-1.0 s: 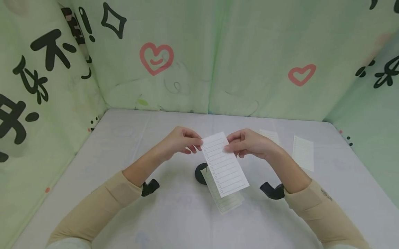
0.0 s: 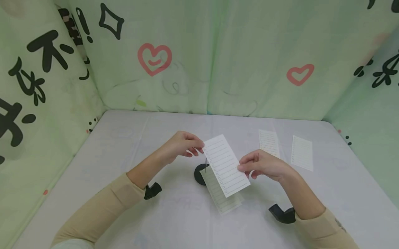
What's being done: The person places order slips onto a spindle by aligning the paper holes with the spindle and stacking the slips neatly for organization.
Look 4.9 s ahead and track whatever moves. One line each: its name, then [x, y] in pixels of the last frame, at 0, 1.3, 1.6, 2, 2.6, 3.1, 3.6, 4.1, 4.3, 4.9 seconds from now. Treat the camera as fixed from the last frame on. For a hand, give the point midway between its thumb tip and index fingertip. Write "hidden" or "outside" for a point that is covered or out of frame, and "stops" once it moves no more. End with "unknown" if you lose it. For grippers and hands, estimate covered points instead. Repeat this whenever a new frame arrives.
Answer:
white lined order slip: [226, 165] [225, 169] [225, 170] [226, 171] [226, 171] [225, 169] [224, 167] [223, 169] [222, 175] [220, 182]
left hand: [209, 145] [209, 151] [210, 152] [211, 153] [210, 151] [209, 149] [208, 149] [208, 154] [207, 159] [206, 168]
right hand: [241, 169] [241, 173] [241, 174] [240, 175] [240, 174] [240, 173] [239, 172] [237, 175] [237, 179] [236, 188]

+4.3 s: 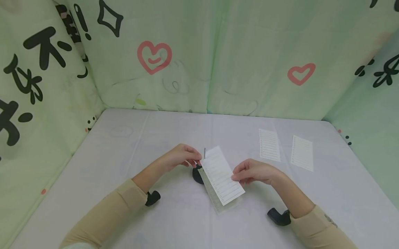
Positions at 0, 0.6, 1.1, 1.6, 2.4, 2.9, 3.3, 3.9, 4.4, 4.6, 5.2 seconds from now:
white lined order slip: [222, 175] [220, 183] [219, 186] stops
left hand: [207, 158] [206, 168] stops
right hand: [238, 179] [237, 188] [236, 189] [236, 189] [256, 142] [269, 131] [274, 132] [276, 135] [276, 136] [276, 135] [276, 139]

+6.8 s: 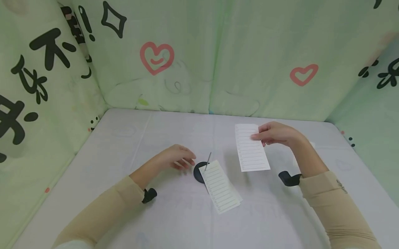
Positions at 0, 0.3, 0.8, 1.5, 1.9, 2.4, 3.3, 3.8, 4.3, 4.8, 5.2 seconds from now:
white lined order slip: [252, 147] [243, 154] [233, 167] [229, 169] [229, 169] [230, 172] [228, 173] [227, 171] [226, 170] [224, 175] [222, 181]
left hand: [201, 157] [204, 143] [213, 145] [211, 146] [212, 147] [213, 150] [213, 152] [214, 151] [213, 150] [210, 158] [209, 164]
right hand: [256, 140] [248, 143] [234, 153] [237, 161] [247, 174] [248, 177] [245, 177] [242, 177] [239, 175] [240, 179] [240, 185]

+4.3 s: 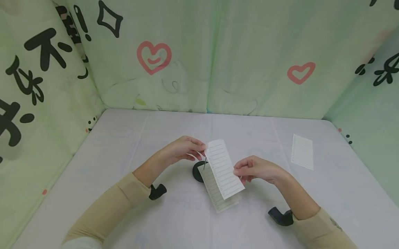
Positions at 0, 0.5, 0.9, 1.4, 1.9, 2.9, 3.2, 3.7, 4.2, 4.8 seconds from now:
white lined order slip: [224, 169] [223, 174] [221, 180] [220, 184] stops
left hand: [212, 149] [208, 157] [207, 163] [206, 167] stops
right hand: [238, 174] [238, 178] [238, 183] [237, 187] [236, 187] [242, 174] [258, 159] [292, 137] [308, 136] [310, 141]

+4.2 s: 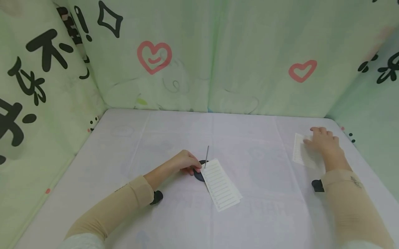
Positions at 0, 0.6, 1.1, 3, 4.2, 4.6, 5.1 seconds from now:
white lined order slip: [304, 151] [304, 151] [303, 149] [291, 147] [255, 137] [239, 146] [227, 161]
left hand: [206, 166] [206, 167] [206, 167] [206, 167] [204, 159] [203, 135] [209, 138]
right hand: [310, 135] [312, 140] [313, 141] [310, 139] [269, 126] [251, 131] [235, 142]

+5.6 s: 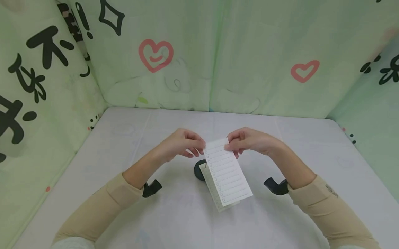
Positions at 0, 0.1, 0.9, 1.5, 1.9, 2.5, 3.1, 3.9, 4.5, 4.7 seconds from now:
white lined order slip: [228, 172] [227, 172] [227, 167] [227, 160] [227, 162] [226, 164] [226, 163] [226, 164] [227, 167] [226, 168]
right hand: [231, 150] [231, 150] [236, 157] [248, 175] [251, 178] [248, 179] [248, 178] [244, 180] [245, 183] [245, 183]

